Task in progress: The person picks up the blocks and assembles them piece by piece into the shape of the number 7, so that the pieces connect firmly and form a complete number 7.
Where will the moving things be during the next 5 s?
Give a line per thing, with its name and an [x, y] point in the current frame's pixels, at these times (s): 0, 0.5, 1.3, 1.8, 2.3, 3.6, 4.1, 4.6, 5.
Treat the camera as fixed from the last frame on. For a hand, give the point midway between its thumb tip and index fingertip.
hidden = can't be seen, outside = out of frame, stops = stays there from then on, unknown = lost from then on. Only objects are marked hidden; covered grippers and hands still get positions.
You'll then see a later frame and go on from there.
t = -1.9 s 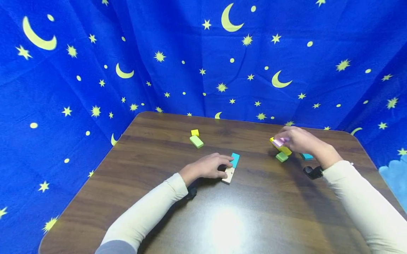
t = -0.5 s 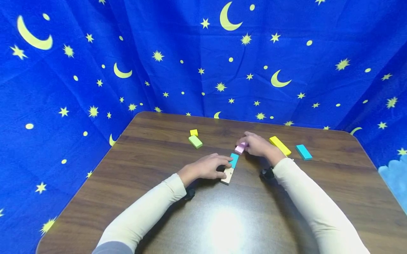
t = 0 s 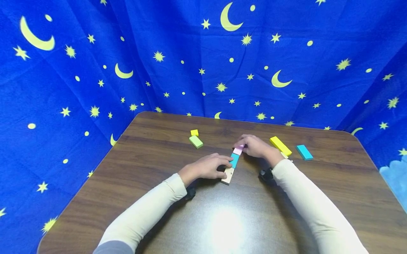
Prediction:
right hand: [237, 148] [236, 148] [237, 148] [238, 149] [238, 149] [250, 143] [261, 141] [270, 143] [274, 144]

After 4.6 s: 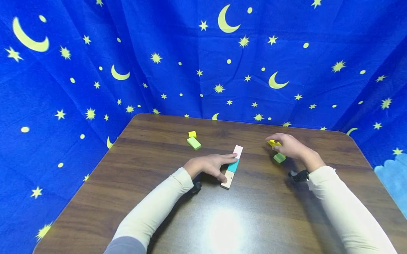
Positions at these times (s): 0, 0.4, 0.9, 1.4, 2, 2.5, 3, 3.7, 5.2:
right hand: [268, 143] [272, 145] [275, 147] [277, 149] [278, 153] [278, 156] [278, 156] [278, 157] [282, 147]

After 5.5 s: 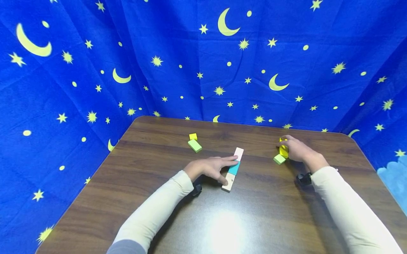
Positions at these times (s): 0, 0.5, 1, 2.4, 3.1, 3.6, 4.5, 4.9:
long yellow block: [283, 148] [283, 149] [282, 144] [253, 141] [246, 144] [245, 144] [247, 148] [247, 148]
right hand: [281, 149] [282, 150] [280, 143] [251, 140] [245, 142] [243, 142] [242, 149] [242, 149]

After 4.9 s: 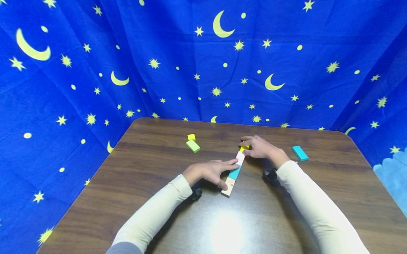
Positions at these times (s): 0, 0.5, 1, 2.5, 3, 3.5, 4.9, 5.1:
small green square block: [276, 159] [276, 159] [276, 159] [277, 159] [277, 160] [277, 160] [262, 139] [259, 138]
right hand: [240, 149] [241, 147] [273, 144] [275, 159] [274, 160] [275, 159] [262, 138] [258, 136]

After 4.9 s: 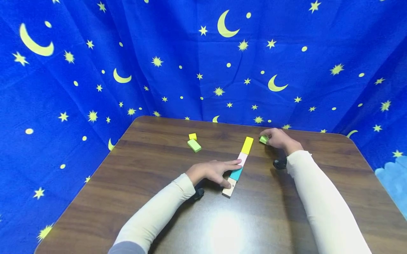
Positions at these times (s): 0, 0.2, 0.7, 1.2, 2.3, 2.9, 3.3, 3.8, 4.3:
small green square block: [264, 140] [261, 138] [258, 136] [252, 134] stops
right hand: [263, 139] [260, 137] [258, 135] [252, 134] [250, 135] [257, 134] [288, 142] [300, 152] [298, 154]

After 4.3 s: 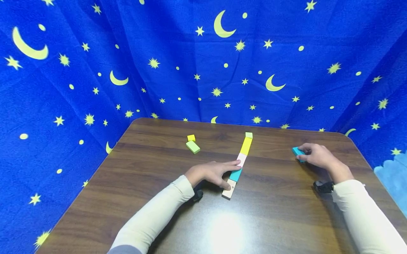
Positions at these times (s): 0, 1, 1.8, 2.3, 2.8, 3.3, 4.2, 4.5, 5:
teal block: [300, 155] [299, 152] [271, 136] [265, 133] [254, 128] [241, 131] [232, 134] stops
right hand: [297, 153] [296, 149] [270, 135] [263, 131] [253, 127] [241, 130] [232, 134] stops

